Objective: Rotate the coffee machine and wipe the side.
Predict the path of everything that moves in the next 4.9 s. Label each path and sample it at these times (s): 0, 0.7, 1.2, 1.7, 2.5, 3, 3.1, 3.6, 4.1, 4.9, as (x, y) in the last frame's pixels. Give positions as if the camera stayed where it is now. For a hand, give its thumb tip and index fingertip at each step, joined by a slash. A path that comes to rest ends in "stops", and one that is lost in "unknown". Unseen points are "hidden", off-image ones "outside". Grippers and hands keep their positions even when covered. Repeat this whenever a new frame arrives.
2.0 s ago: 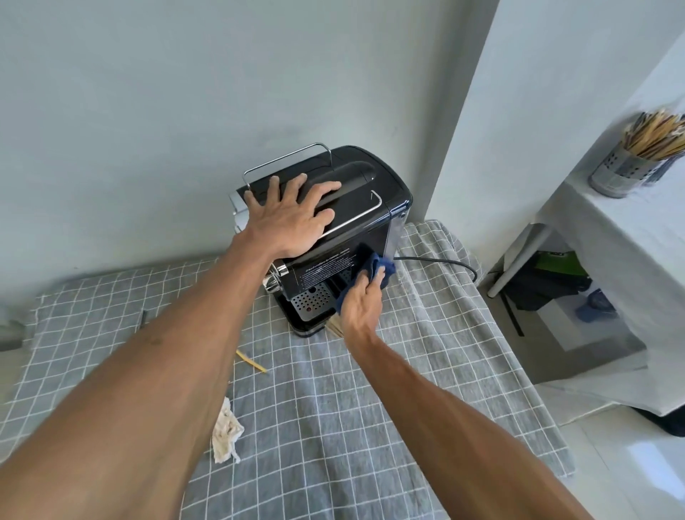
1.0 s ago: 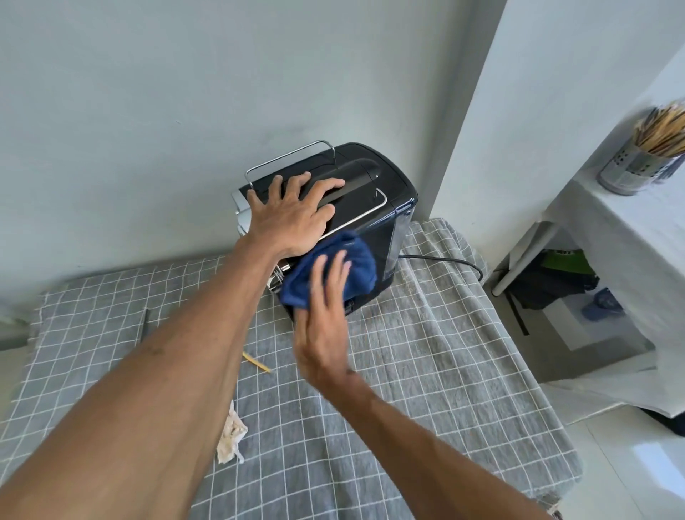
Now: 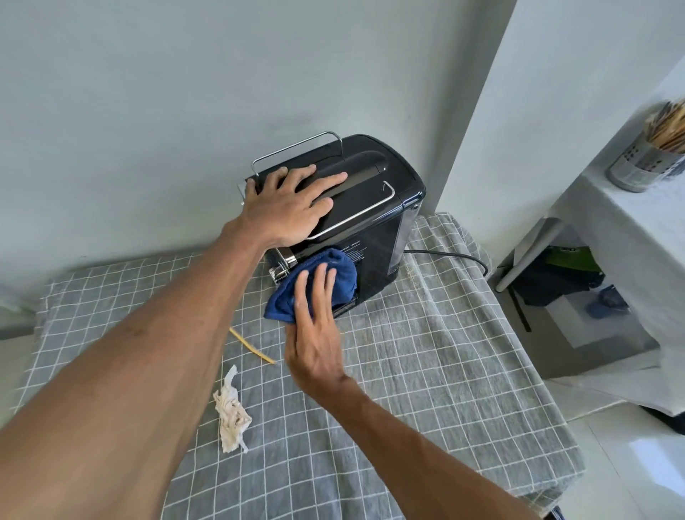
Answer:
blue cloth: (315, 283) (300, 289) (353, 280) (344, 301) (318, 330) (321, 328) (334, 311) (341, 313) stops
right hand: (300, 314)/(310, 269) (281, 312)/(294, 273) (363, 272)/(382, 266) (357, 289)/(363, 282) (314, 345)/(310, 310) (339, 347)/(330, 310) (349, 334)/(350, 297) (347, 337)/(352, 298) (339, 339)/(350, 298) (355, 334)/(355, 299)

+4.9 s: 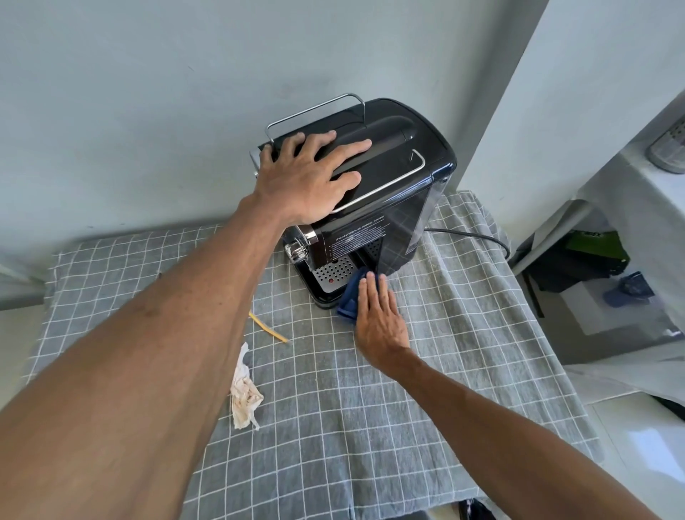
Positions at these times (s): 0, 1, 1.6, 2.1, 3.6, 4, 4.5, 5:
blue cloth: (353, 295) (346, 279) (349, 283) (348, 286) (354, 287) (354, 291) (340, 293) (359, 289)
right hand: (369, 316)/(370, 280) (352, 291)/(361, 266) (338, 301)/(345, 279) (336, 307)/(344, 277) (353, 292)/(355, 271) (354, 292)/(361, 277) (334, 304)/(337, 286) (357, 295)/(359, 276)

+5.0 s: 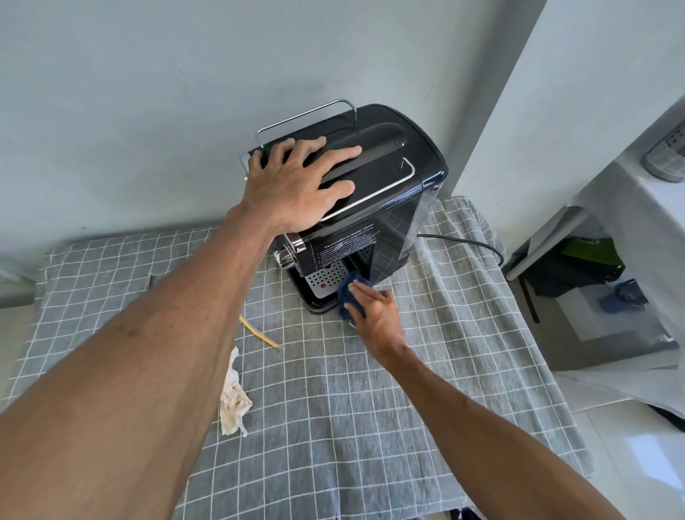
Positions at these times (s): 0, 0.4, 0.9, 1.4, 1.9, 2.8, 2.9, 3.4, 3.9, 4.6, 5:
blue cloth: (351, 295) (369, 257) (367, 248) (407, 255) (322, 272) (345, 298) (366, 293) (338, 291) (406, 253) (432, 197) (405, 161)
left hand: (348, 180)/(353, 147) (348, 179)/(352, 148) (348, 180)/(353, 149) (348, 181)/(352, 149) (349, 181)/(354, 150) (348, 181)/(353, 148) (348, 180)/(353, 149) (349, 181)/(354, 148) (349, 179)/(353, 146) (349, 179)/(353, 145) (347, 177)/(328, 136)
right hand: (349, 300)/(352, 282) (381, 252)/(396, 238) (348, 264)/(359, 238) (406, 249)/(422, 240) (301, 286)/(297, 266) (345, 307)/(349, 293) (366, 295)/(373, 285) (334, 304)/(337, 282) (416, 247)/(418, 239) (442, 186)/(445, 172) (398, 164)/(387, 163)

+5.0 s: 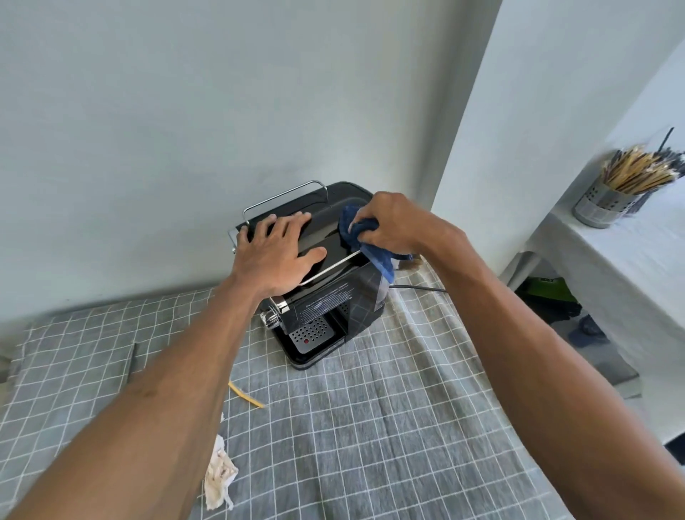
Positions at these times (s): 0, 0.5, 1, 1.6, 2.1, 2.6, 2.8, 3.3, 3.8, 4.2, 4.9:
black espresso machine: (323, 266) (323, 266) (323, 266) (323, 266) (323, 266) (323, 266) (327, 263) (325, 261) (324, 264) (339, 260) (355, 274)
blue cloth: (365, 236) (360, 224) (360, 225) (377, 348) (378, 393) (383, 406) stops
left hand: (321, 245)/(304, 211) (320, 244)/(303, 209) (321, 243)/(303, 211) (316, 242)/(304, 212) (316, 243)/(303, 212) (317, 242)/(306, 214) (302, 226)/(304, 215) (293, 213)/(299, 204) (296, 214)/(302, 199) (320, 210)/(305, 180) (330, 252)/(312, 225)
right hand: (363, 232)/(354, 231) (352, 226)/(344, 218) (361, 232)/(352, 222) (386, 346)/(377, 331) (360, 428)/(363, 390) (336, 257)/(376, 243) (320, 246)/(371, 237) (308, 265)/(370, 240) (325, 268)/(371, 233) (381, 255)/(394, 209) (409, 259)/(392, 216)

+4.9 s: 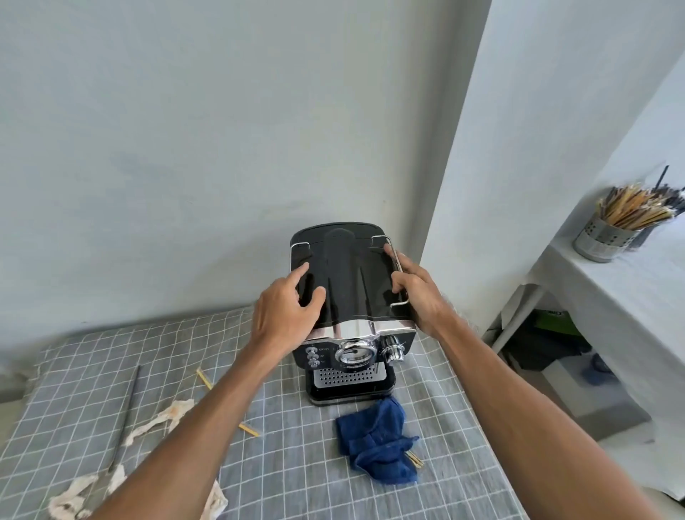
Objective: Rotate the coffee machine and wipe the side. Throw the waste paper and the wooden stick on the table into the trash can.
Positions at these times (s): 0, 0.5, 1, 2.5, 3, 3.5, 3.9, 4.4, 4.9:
black espresso machine: (348, 305) (349, 302) (349, 303) (360, 297) stops
yellow wooden stick: (219, 397) (219, 397) (219, 397) (219, 397) (219, 397) (219, 397) (215, 389) (197, 373) (123, 402)
crumpled stained paper wad: (214, 502) (214, 502) (214, 502) (214, 502) (204, 495) (219, 423) (235, 398) (213, 391) (149, 413)
small crumpled paper strip: (116, 479) (116, 479) (116, 479) (116, 479) (116, 479) (118, 460) hidden hidden hidden
long twisted paper strip: (169, 415) (169, 415) (169, 415) (169, 415) (169, 415) (169, 415) (167, 419) (167, 418) (37, 460)
left hand: (318, 285)/(304, 260) (326, 285)/(300, 258) (310, 289)/(294, 261) (120, 441)/(122, 424) outside/(101, 485) (116, 467)/(121, 454) (184, 430)/(176, 428) (192, 431)/(183, 430) (41, 468)/(52, 467)
right hand: (393, 293)/(380, 252) (394, 284)/(380, 245) (406, 268)/(394, 263) (228, 444)/(233, 438) (184, 518)/(202, 465) (218, 429)/(212, 424) (219, 406)/(234, 394) (196, 392)/(202, 375) (126, 417)/(139, 409)

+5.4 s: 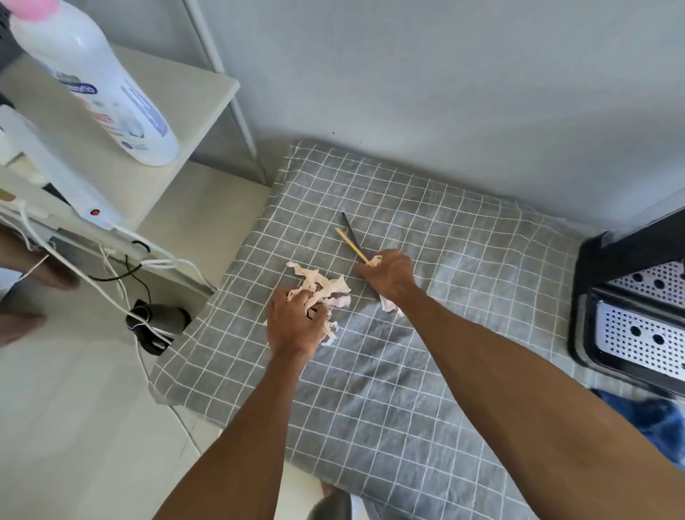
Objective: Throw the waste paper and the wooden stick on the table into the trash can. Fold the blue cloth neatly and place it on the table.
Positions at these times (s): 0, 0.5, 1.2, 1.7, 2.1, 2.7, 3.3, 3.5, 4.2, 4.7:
blue cloth: (651, 421) (651, 421) (651, 421) (651, 421) (651, 421) (651, 421) (651, 421) (651, 421) (651, 421) (632, 433)
yellow wooden stick: (361, 255) (411, 266) (644, 475) outside outside outside outside outside outside hidden
thin dark stick: (356, 244) (414, 276) outside outside outside outside hidden hidden hidden hidden
crumpled stained paper wad: (381, 279) (438, 318) outside outside outside outside hidden hidden hidden hidden
long twisted paper strip: (322, 286) (357, 284) (620, 466) outside outside outside hidden hidden hidden hidden
curved crumpled paper piece: (324, 327) (356, 323) (593, 510) outside outside outside hidden hidden hidden hidden
left hand: (323, 303)/(310, 292) (354, 300)/(346, 291) (616, 487)/(599, 466) outside outside outside outside outside (655, 512)/(627, 445) (637, 479)/(639, 442)
right hand: (355, 262)/(369, 268) (411, 287)/(414, 293) outside outside outside outside outside outside outside (631, 489)/(660, 445)

